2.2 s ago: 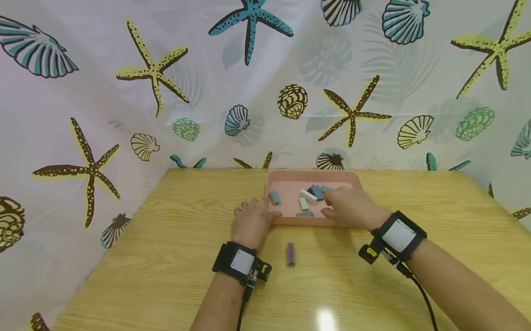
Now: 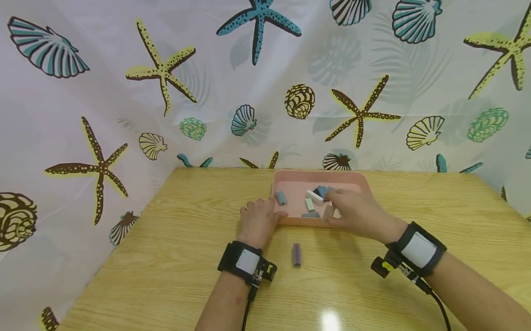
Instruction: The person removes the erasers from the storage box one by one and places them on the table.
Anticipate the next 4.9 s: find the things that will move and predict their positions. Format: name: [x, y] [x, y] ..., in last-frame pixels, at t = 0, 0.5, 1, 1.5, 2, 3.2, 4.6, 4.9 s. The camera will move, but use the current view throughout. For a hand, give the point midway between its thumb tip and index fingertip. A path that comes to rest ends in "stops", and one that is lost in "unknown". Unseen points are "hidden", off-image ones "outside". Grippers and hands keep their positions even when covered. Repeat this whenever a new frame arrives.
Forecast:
beige eraser: [328, 213] [313, 238] [309, 253] stops
teal eraser: [342, 206] [342, 206] [342, 206] [342, 206] hidden [341, 206] [330, 226] [329, 242]
right hand: [325, 208] [310, 230] [308, 246] [310, 249] [320, 215] [341, 206] [329, 225] [328, 239]

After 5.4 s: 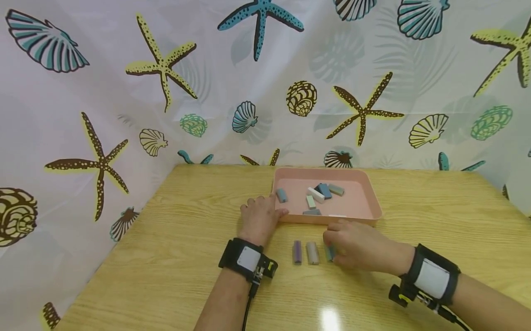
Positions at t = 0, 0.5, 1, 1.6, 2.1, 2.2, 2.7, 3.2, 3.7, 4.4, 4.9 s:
wide gray eraser: [312, 212] [312, 212] hidden hidden hidden [314, 207] [319, 203] [332, 229] [345, 247] [347, 253] [346, 252]
right hand: [329, 249] [316, 222] [309, 206] [309, 210] [316, 202] [316, 200] [319, 202] [330, 226] [342, 244] [338, 240] [327, 199]

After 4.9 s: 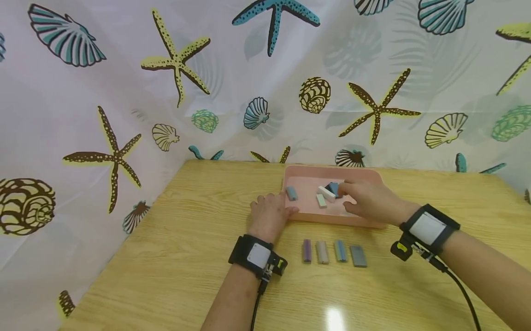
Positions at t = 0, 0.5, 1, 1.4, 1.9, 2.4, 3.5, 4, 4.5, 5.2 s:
long white eraser: [327, 192] [327, 194] [326, 193] [334, 190] [345, 195] [364, 225] [376, 255] stops
right hand: [339, 200] [325, 191] [324, 191] [331, 191] [341, 197] [361, 225] [358, 234] [346, 199] [334, 190] [334, 192]

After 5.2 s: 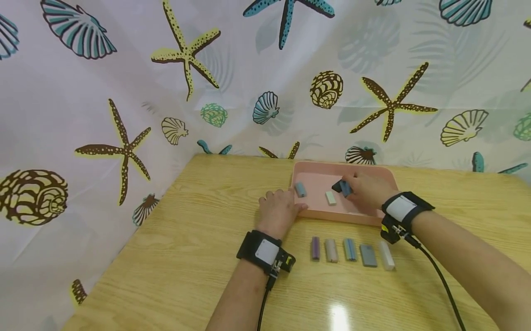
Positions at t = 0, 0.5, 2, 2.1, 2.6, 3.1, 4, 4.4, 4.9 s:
wide blue eraser: [346, 188] [349, 189] [398, 227] [401, 234] [403, 255] stops
right hand: [344, 190] [347, 192] [395, 231] [396, 236] [399, 255] [397, 256] [350, 206] [334, 199] [328, 197]

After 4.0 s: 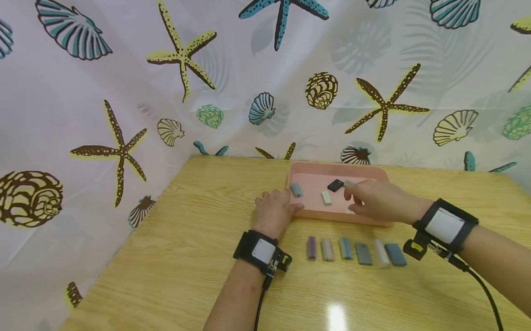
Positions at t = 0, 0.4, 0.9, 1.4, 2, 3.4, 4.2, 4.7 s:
pale green eraser: [326, 198] [326, 198] [327, 197] [335, 198] [362, 200] [410, 249] stops
right hand: [346, 205] [330, 199] [324, 196] [333, 199] [358, 202] [403, 250] [383, 216] [359, 195]

